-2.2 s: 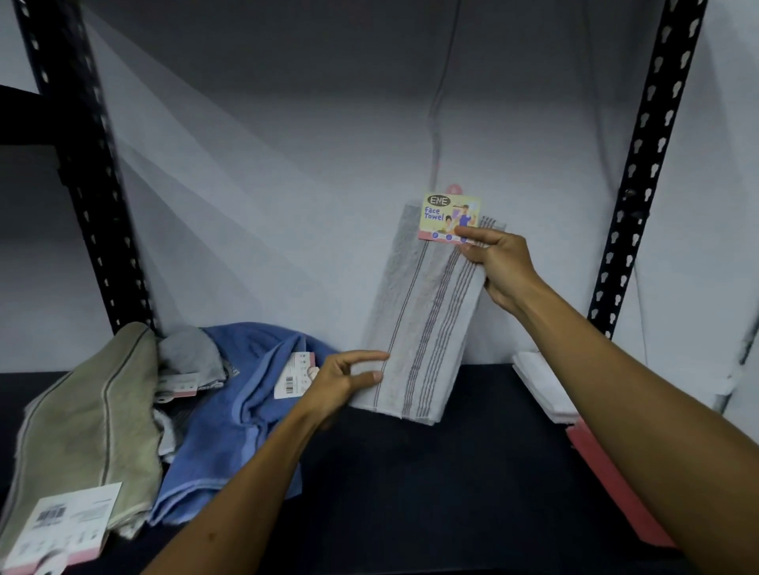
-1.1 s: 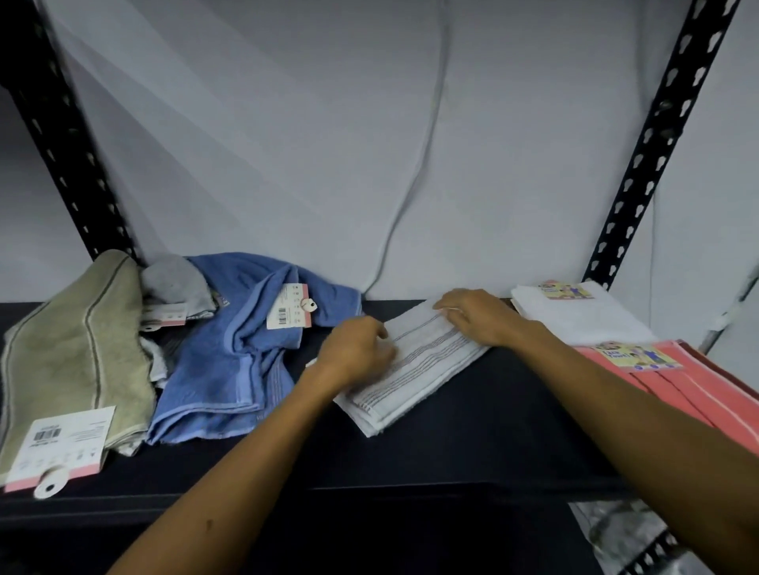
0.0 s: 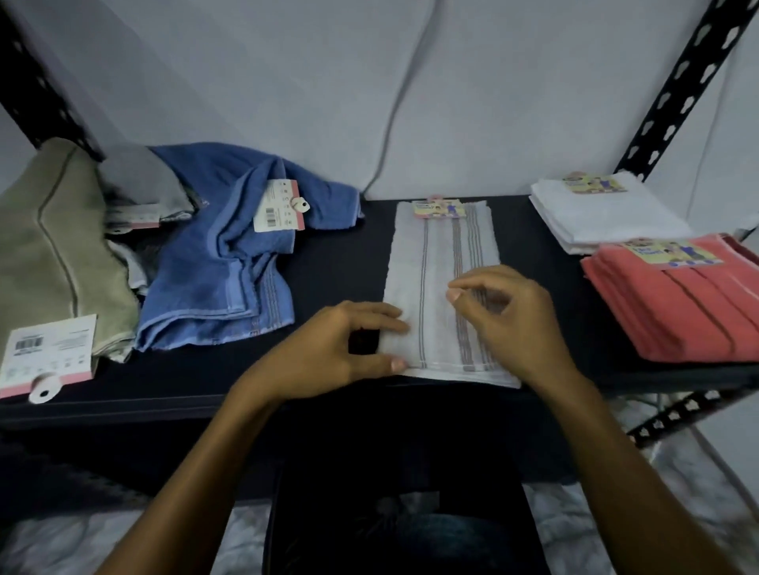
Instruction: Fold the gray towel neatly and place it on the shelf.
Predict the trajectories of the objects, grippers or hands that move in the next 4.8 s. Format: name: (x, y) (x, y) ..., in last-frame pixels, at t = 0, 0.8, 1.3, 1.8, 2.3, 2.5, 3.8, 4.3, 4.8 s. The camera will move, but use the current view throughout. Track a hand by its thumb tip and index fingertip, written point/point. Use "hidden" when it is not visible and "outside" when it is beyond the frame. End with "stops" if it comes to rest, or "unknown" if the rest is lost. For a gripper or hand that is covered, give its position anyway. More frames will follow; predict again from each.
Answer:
gray striped face towel: (442, 288) (452, 285) (450, 289) (451, 298) (454, 298) (459, 299) (458, 301) (454, 300) (461, 311)
left hand: (405, 365)/(413, 326) (401, 346)/(403, 343) (402, 365)/(401, 352) (394, 375)/(397, 366) (405, 387)/(402, 367) (420, 386)/(420, 365) (451, 347)/(431, 294) (437, 309)/(423, 268) (439, 252)/(425, 231)
right hand: (449, 295)/(445, 289) (471, 367)/(463, 347) (469, 368)/(456, 364) (468, 388)/(461, 372) (496, 376)/(491, 372) (517, 370)/(505, 364) (467, 346)/(483, 299) (456, 304)/(468, 269) (455, 245)/(463, 251)

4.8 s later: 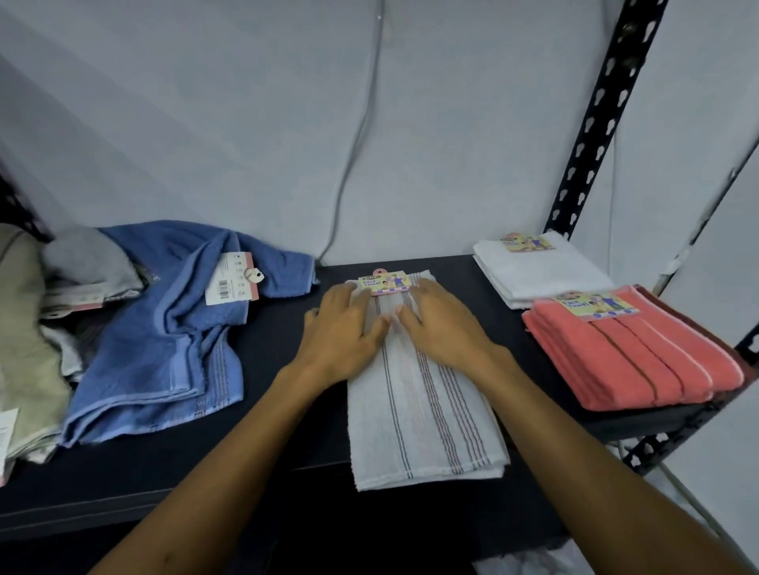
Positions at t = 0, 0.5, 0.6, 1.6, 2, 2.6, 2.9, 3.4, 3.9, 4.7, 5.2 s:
gray striped face towel: (413, 370) (413, 363) (413, 359) (408, 342) (408, 336) (413, 344) (415, 359) (413, 354) (408, 357) (399, 284) (397, 285)
left hand: (386, 314)/(374, 294) (385, 308)/(366, 280) (385, 304)/(364, 277) (370, 282)/(365, 281) (412, 417)/(399, 395) (403, 460)/(394, 409) (395, 470)/(399, 431) (372, 343)/(348, 324) (370, 344)/(364, 323) (341, 239)/(333, 214) (334, 221)/(335, 214)
right hand: (401, 306)/(411, 311) (393, 302)/(406, 272) (393, 299)/(401, 272) (412, 269)/(410, 280) (443, 401)/(434, 383) (460, 434)/(464, 394) (480, 423)/(474, 408) (437, 331)/(460, 341) (440, 331)/(431, 323) (452, 236)/(454, 205) (455, 236)/(459, 225)

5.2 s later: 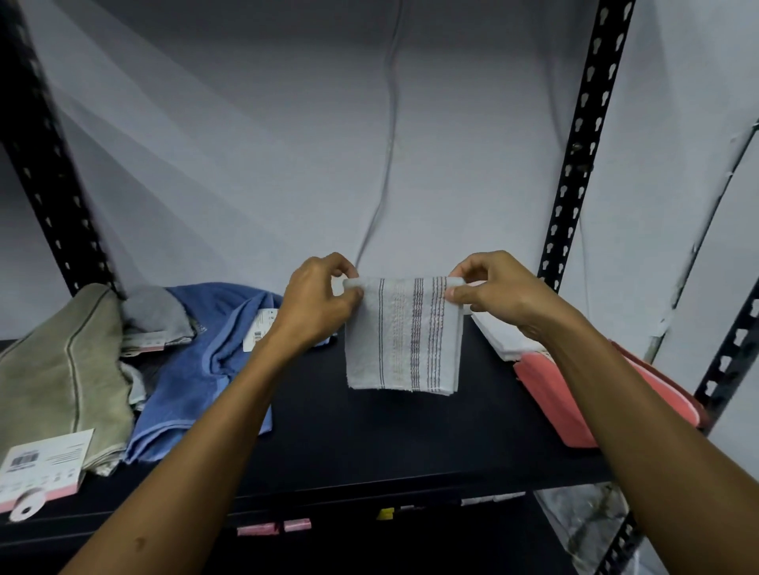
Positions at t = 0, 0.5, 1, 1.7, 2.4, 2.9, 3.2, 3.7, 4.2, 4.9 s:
gray striped face towel: (403, 333) (400, 320) (395, 328) (417, 360) (413, 360) (411, 363) (408, 367) (397, 362) stops
left hand: (355, 284)/(356, 279) (358, 288)/(363, 273) (383, 350)/(387, 342) (374, 356)/(383, 352) (359, 368)/(366, 368) (400, 361)/(384, 366) (375, 347)/(376, 341) (388, 377)/(387, 375) (359, 397)/(361, 383) (352, 398)/(353, 394)
right hand: (447, 296)/(450, 288) (443, 297)/(435, 286) (461, 336)/(444, 330) (419, 399)/(421, 392) (442, 380)/(422, 381) (456, 379)/(421, 368) (457, 352)/(434, 345) (429, 379)/(423, 369) (436, 386)/(416, 376) (436, 397)/(427, 382)

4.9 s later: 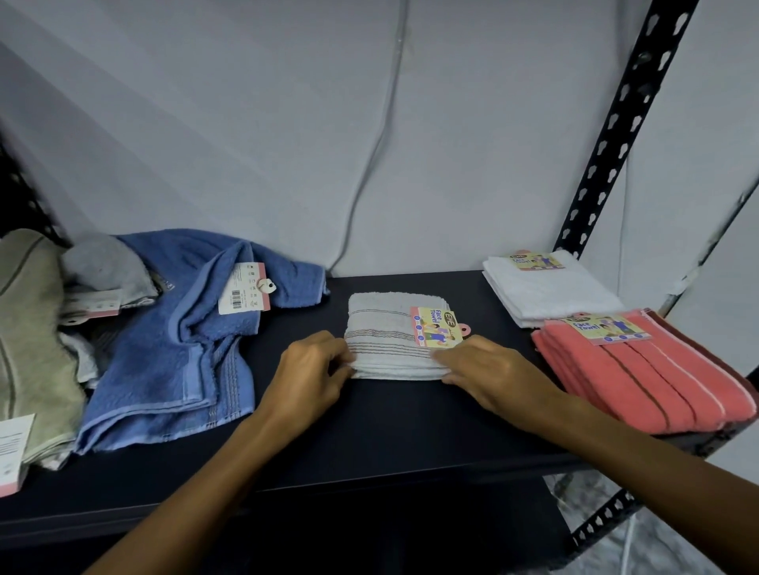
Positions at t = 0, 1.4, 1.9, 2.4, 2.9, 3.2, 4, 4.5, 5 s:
left hand: (347, 371)/(349, 368) (354, 368)/(357, 364) (363, 368)/(362, 366) (388, 333)/(386, 307) (387, 341)/(372, 300) (387, 330)/(377, 310) (364, 354)/(354, 333) (350, 353)/(347, 349) (380, 344)/(371, 326)
right hand: (447, 374)/(436, 355) (452, 364)/(450, 367) (463, 357)/(445, 357) (407, 322)/(412, 320) (406, 333)/(415, 301) (405, 331)/(411, 301) (432, 356)/(444, 337) (446, 358)/(449, 339) (411, 338)/(416, 348)

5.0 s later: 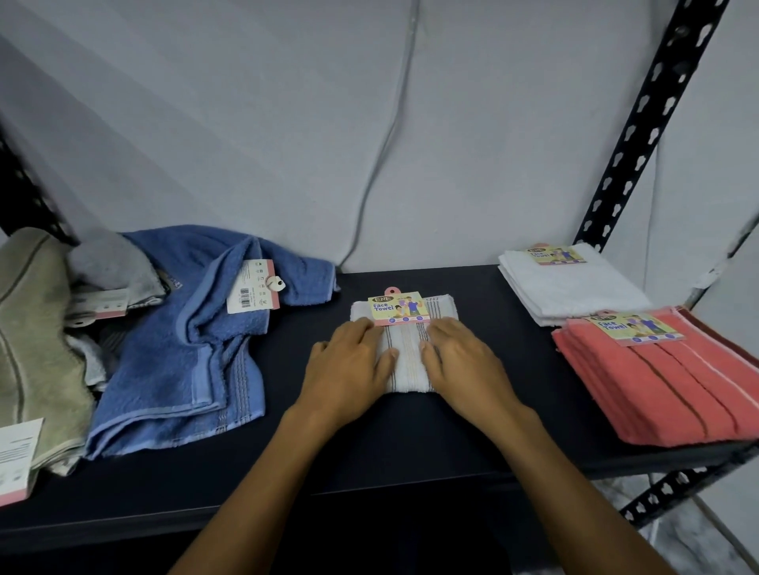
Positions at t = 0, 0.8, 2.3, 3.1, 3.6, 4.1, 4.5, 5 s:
gray striped face towel: (406, 343) (408, 344) (413, 308) (477, 278) (485, 287) (482, 291) stops
left hand: (393, 345)/(384, 325) (388, 351)/(364, 312) (373, 314)/(349, 264) (449, 286)/(427, 244) (459, 294)/(454, 267) (462, 294)/(450, 263) (465, 289)/(437, 259) (464, 289)/(436, 259)
right hand: (426, 339)/(430, 347) (439, 337)/(467, 343) (437, 295)/(424, 238) (499, 259)/(477, 232) (498, 275)/(481, 256) (488, 275)/(482, 264) (482, 275)/(485, 256) (483, 279)/(485, 256)

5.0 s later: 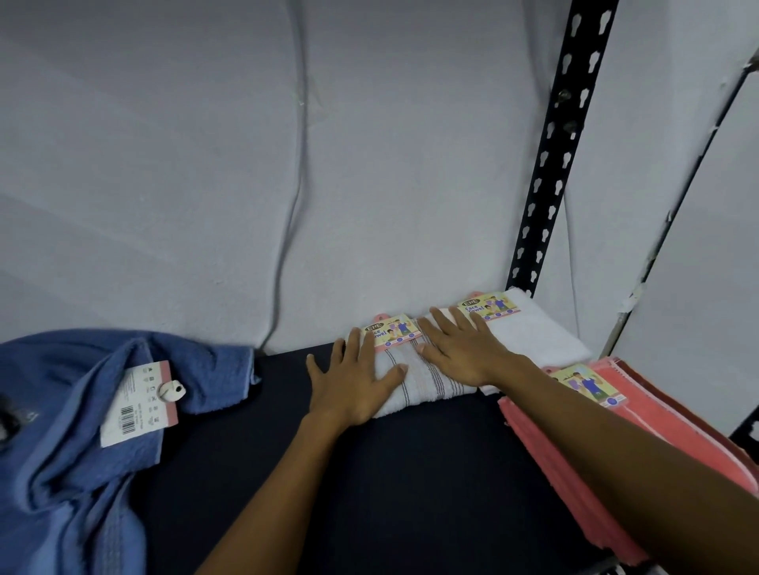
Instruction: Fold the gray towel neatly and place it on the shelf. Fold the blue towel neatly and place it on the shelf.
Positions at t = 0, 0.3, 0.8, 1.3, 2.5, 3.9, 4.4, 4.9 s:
blue face towel: (69, 492) (69, 492) (69, 492) (114, 479) (290, 463) (301, 491) (299, 502) (309, 490)
left hand: (401, 362)/(368, 327) (401, 362)/(365, 327) (345, 370)/(321, 336) (105, 421)/(92, 390) (174, 460)/(205, 376) (216, 386)/(211, 334) (208, 429)/(194, 389) (246, 406)/(247, 382)
right hand: (420, 345)/(420, 316) (421, 344)/(427, 319) (385, 337)/(388, 317) (209, 388)/(218, 383) (330, 350)/(319, 329) (296, 377)/(284, 371) (287, 412)/(288, 389) (288, 399)/(279, 370)

